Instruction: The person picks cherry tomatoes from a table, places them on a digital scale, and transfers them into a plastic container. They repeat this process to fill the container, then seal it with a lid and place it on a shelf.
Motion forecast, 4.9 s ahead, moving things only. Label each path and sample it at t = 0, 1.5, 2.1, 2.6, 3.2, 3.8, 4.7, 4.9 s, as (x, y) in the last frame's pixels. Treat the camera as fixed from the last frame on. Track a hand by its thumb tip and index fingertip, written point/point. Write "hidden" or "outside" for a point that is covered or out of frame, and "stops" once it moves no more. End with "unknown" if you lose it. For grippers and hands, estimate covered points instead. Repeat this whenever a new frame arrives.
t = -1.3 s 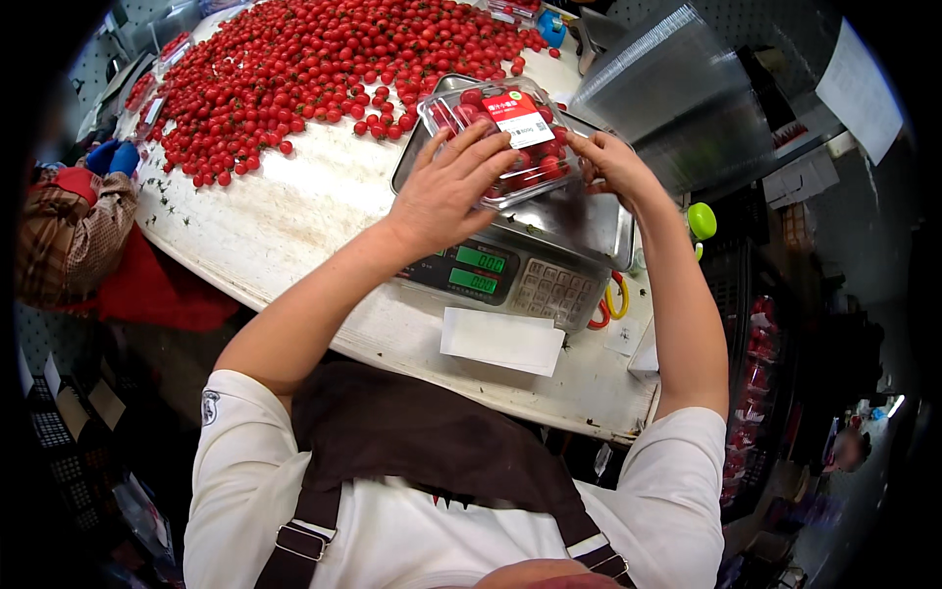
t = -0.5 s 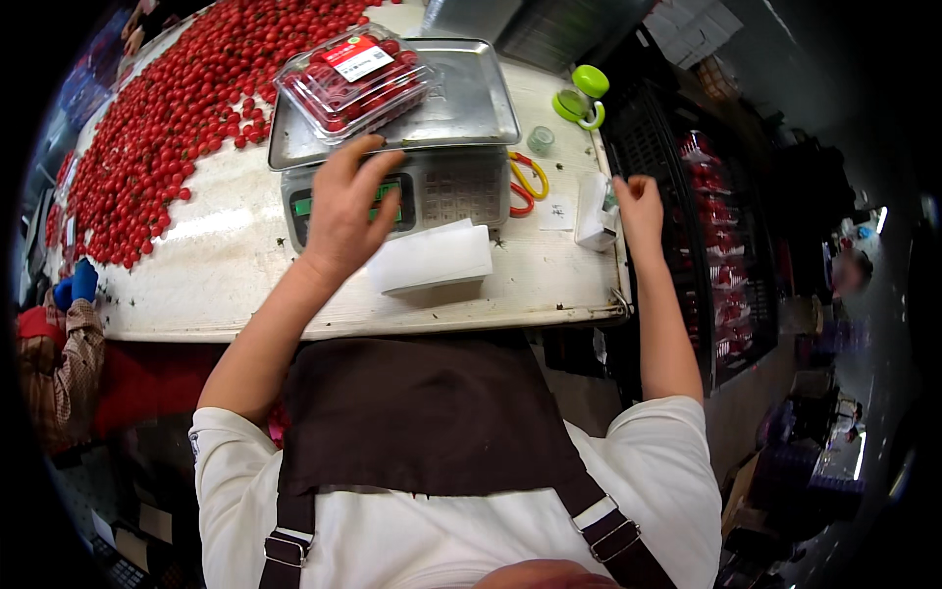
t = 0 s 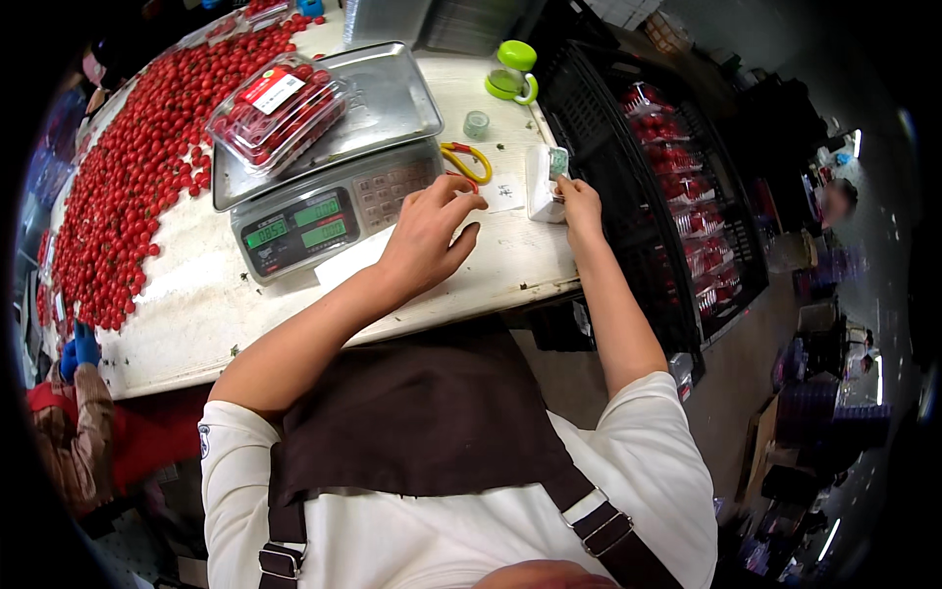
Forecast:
clear labeled clamshell box of cherry tomatoes: (278, 112) (280, 115) (275, 117) (263, 85) (280, 106) (640, 96) (688, 171) hidden
left hand: (469, 227)/(480, 206) (292, 79)/(280, 85) (306, 151)/(286, 106) (258, 60)/(246, 68) (332, 136)/(305, 100) (270, 292)/(265, 280) (282, 308)/(278, 301) (270, 313)/(265, 304)
right hand: (559, 179)/(554, 190) (391, 185)/(400, 203) (373, 177)/(383, 192) (304, 89)/(313, 102) (327, 57)/(321, 78) (680, 86)/(651, 80) (677, 153)/(687, 153) (636, 81)/(638, 82)

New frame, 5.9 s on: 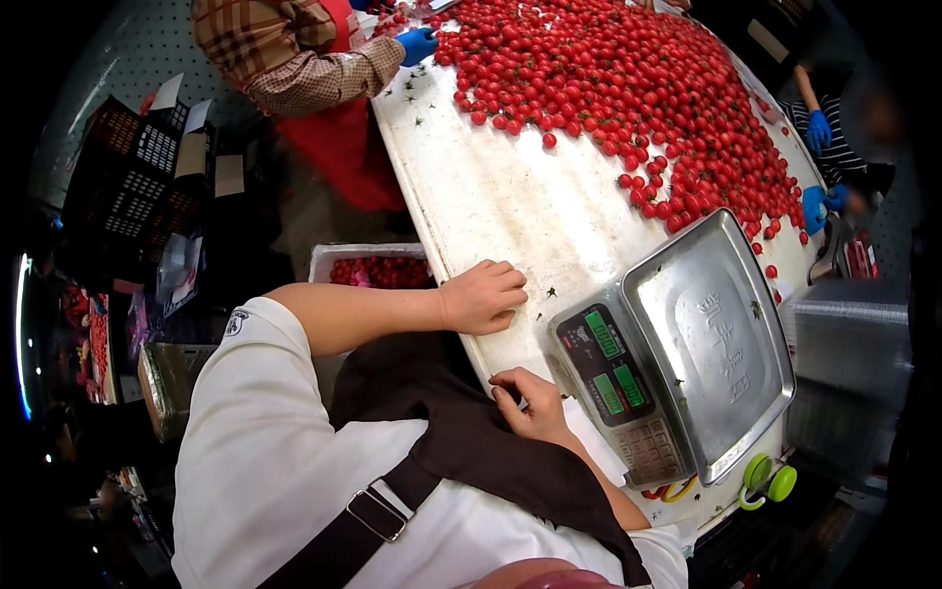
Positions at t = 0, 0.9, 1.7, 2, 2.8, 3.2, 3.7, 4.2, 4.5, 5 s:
left hand: (506, 312)/(514, 303) (526, 315)/(525, 304) (516, 315)/(526, 299) (517, 315)/(527, 297) (523, 344)/(537, 333) (504, 348)/(519, 338) (497, 350)/(514, 340) stops
right hand: (494, 390)/(495, 382) (571, 466)/(591, 449) (577, 462)/(590, 448) (574, 463)/(582, 455) (537, 483)/(538, 484) (550, 487)/(549, 488) (532, 519)/(530, 519) stops

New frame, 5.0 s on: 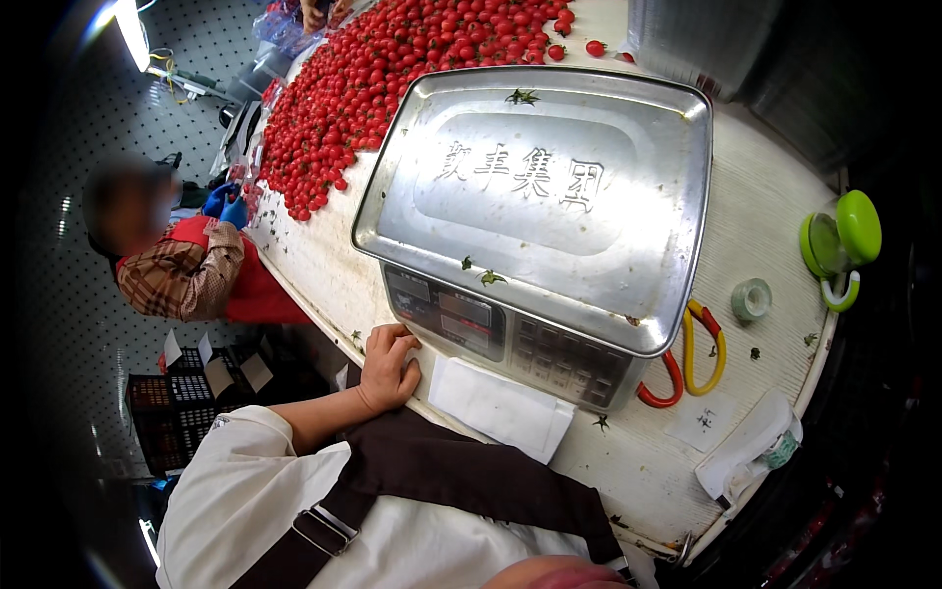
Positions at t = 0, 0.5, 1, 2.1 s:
right hand: (640, 491)/(642, 491) (638, 487)/(641, 488) (622, 475)/(625, 475) (647, 488)/(651, 488)

